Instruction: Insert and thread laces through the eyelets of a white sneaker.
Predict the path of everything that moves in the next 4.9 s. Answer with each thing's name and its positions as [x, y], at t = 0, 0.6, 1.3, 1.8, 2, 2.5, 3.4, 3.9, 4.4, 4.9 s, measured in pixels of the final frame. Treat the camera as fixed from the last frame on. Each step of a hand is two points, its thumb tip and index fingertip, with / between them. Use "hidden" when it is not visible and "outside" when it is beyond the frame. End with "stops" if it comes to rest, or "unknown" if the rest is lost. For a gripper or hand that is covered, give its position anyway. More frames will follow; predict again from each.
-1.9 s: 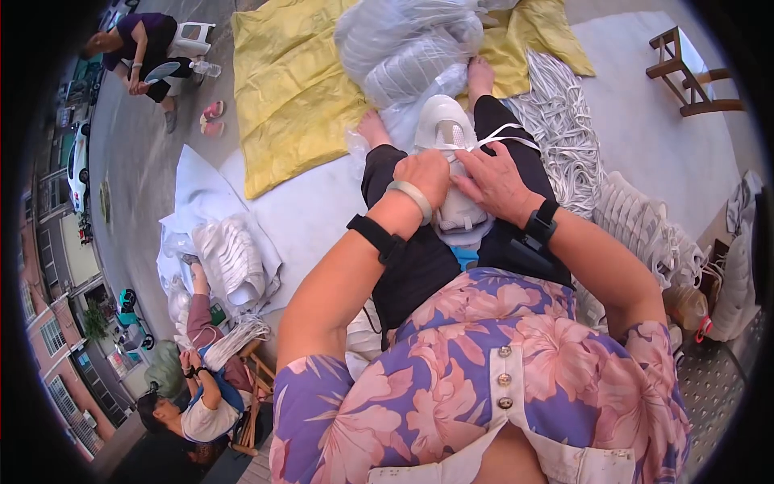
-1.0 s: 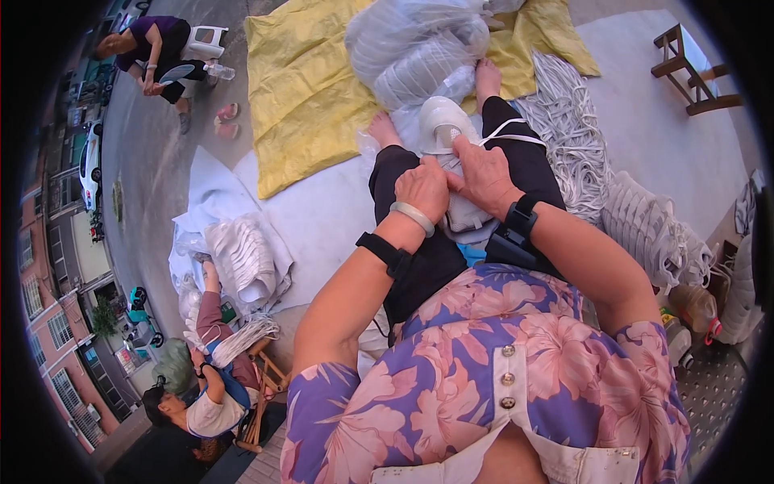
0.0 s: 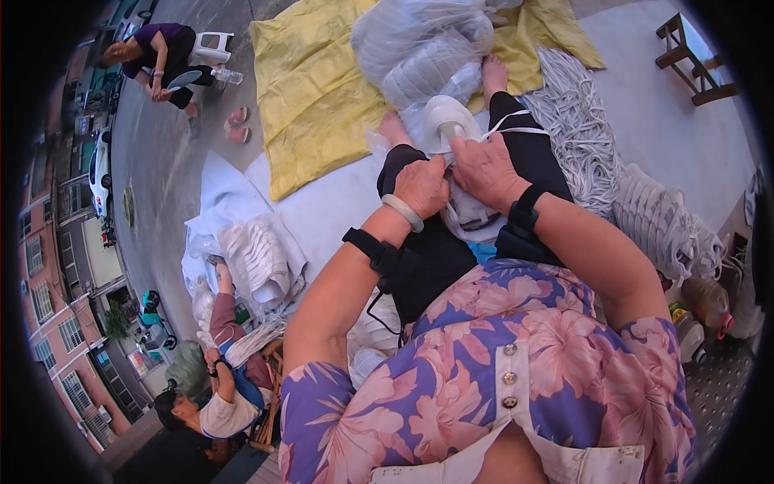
white shoelace: [487, 134] [490, 131] [470, 161] [485, 183] [512, 172] [474, 169] [477, 186] [474, 174] [472, 155] [469, 152]
left hand: [440, 178]/[438, 171] [445, 174]/[453, 168] [454, 173]/[450, 150] [442, 180]/[436, 146] [452, 175]/[449, 143] [432, 157]/[431, 152] [445, 156]/[423, 142] [464, 161]/[411, 121] [462, 164]/[422, 115] [458, 157]/[454, 123]
right hand: [458, 166]/[459, 148] [461, 171]/[464, 171] [487, 200]/[497, 195] [580, 233]/[589, 253] [652, 282]/[657, 278] [523, 190]/[523, 175] [513, 165]/[530, 167] [479, 177]/[484, 144] [484, 169]/[481, 154] [480, 160]/[479, 158]

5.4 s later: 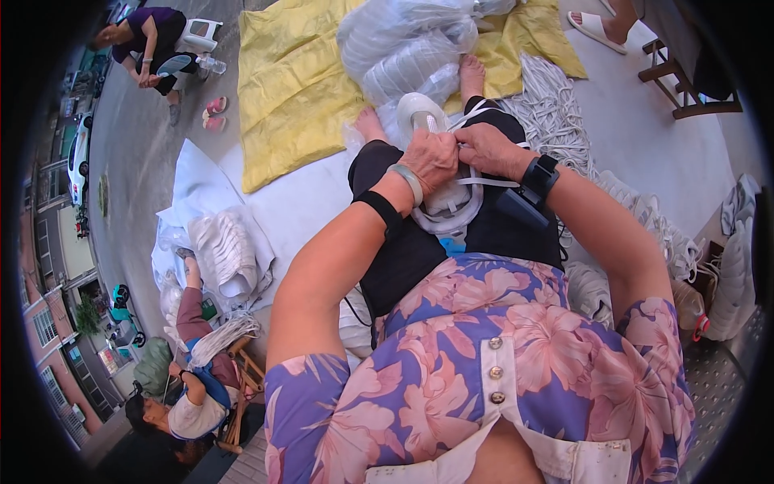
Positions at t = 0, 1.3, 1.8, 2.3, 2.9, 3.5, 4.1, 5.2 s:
white shoelace: [457, 136] [410, 158] [440, 155] [454, 144] [457, 166] [525, 220] [511, 221] [455, 188]
left hand: [448, 154]/[447, 150] [185, 194]/[199, 205] [418, 152]/[412, 134] [460, 155]/[450, 125] [474, 154]/[450, 105] [502, 246]/[507, 237] [500, 243]/[491, 246] [497, 251]/[491, 253]
right hand: [460, 153]/[456, 150] [459, 188]/[460, 182] [459, 157]/[447, 152] [473, 145]/[461, 139] [471, 163]/[469, 156] [693, 94]/[690, 97] [570, 125]/[573, 126] [449, 139]/[447, 137]

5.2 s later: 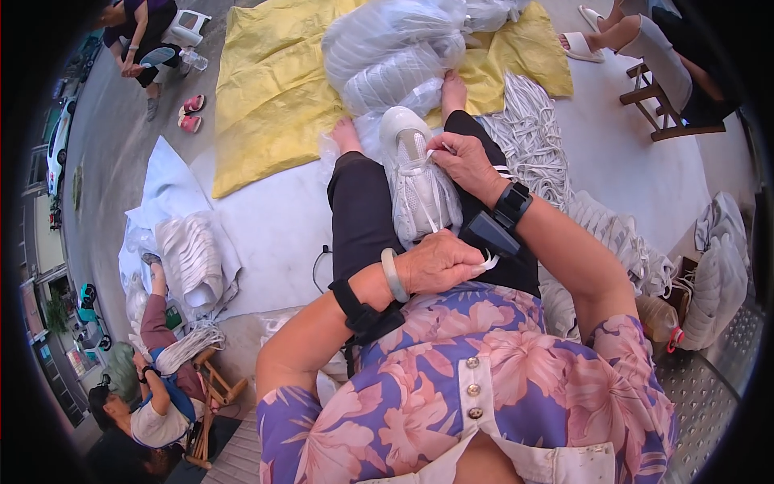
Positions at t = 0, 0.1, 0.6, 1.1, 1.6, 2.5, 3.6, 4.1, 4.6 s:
white shoelace: [435, 206] [436, 206] [437, 206] [430, 214] [430, 219] [439, 220] [427, 179] [420, 180] [420, 178]
left hand: [478, 272]/[471, 274] [479, 272]/[472, 274] [478, 274]/[470, 276] [474, 282]/[460, 283] [467, 285]/[452, 283] [489, 305]/[487, 301] [371, 276]/[369, 274] [366, 217]/[367, 196] [322, 243]/[320, 243]
right hand: [431, 154]/[429, 151] [432, 153]/[430, 151] [438, 139]/[437, 149] [418, 172]/[417, 166] [399, 164]/[403, 160] [399, 155]/[405, 134] [559, 185]/[561, 184] [480, 191]/[469, 172] [602, 182]/[600, 176]

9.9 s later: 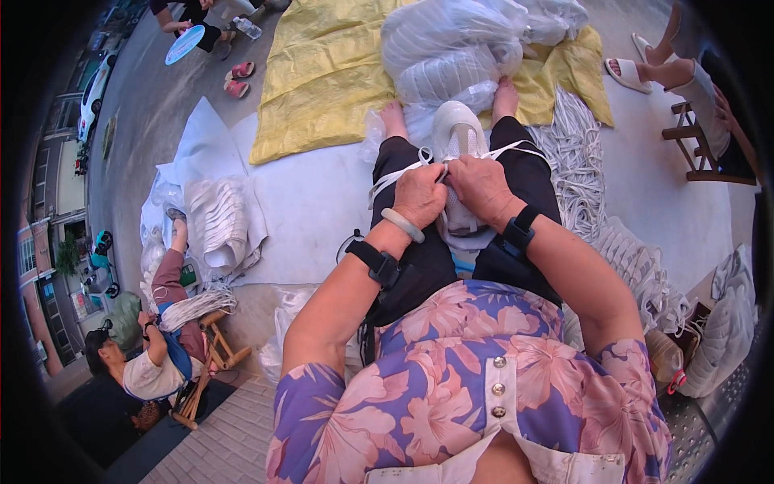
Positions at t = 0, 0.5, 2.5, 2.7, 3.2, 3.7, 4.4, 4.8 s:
white shoelace: [447, 163] [465, 170] [480, 179] [484, 176] [480, 160] [485, 163] [452, 172] [456, 175]
left hand: [438, 185]/[445, 172] [441, 185]/[445, 161] [455, 188]/[449, 172] [468, 183]/[465, 174] [471, 176]/[469, 168] [476, 179]/[473, 169] [294, 238]/[291, 240] [297, 240]/[290, 240]
right hand: [451, 179]/[454, 173] [494, 209]/[495, 208] [574, 243]/[580, 226] [518, 217]/[528, 179] [484, 187]/[489, 168] [491, 183]/[482, 175] [498, 195]/[491, 170] [489, 165]/[507, 143]

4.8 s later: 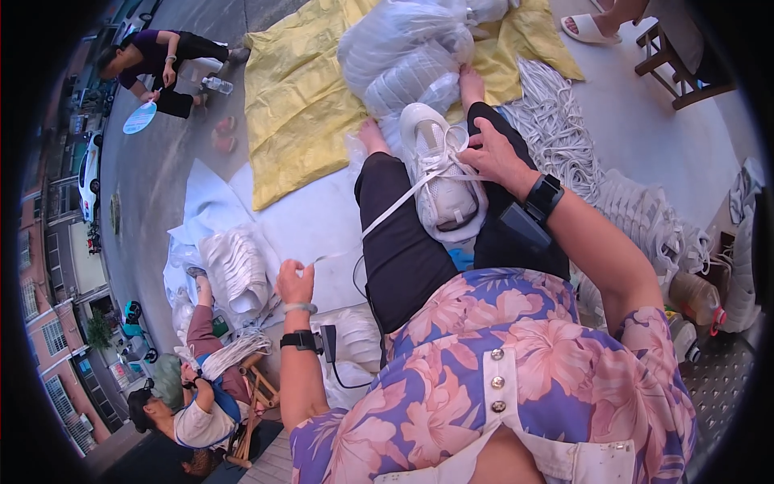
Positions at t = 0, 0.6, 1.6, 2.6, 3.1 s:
white shoelace: [434, 173] [449, 171] [439, 172] [440, 172] [407, 182]
left hand: [307, 269]/[301, 270] [425, 194]/[423, 174] [394, 209]/[391, 217] [305, 265]/[303, 259] [251, 298]/[251, 300]
right hand: [459, 155]/[474, 128] [477, 158]/[485, 170] [456, 166]/[466, 162] [560, 172]/[558, 169] [661, 90]/[659, 86]

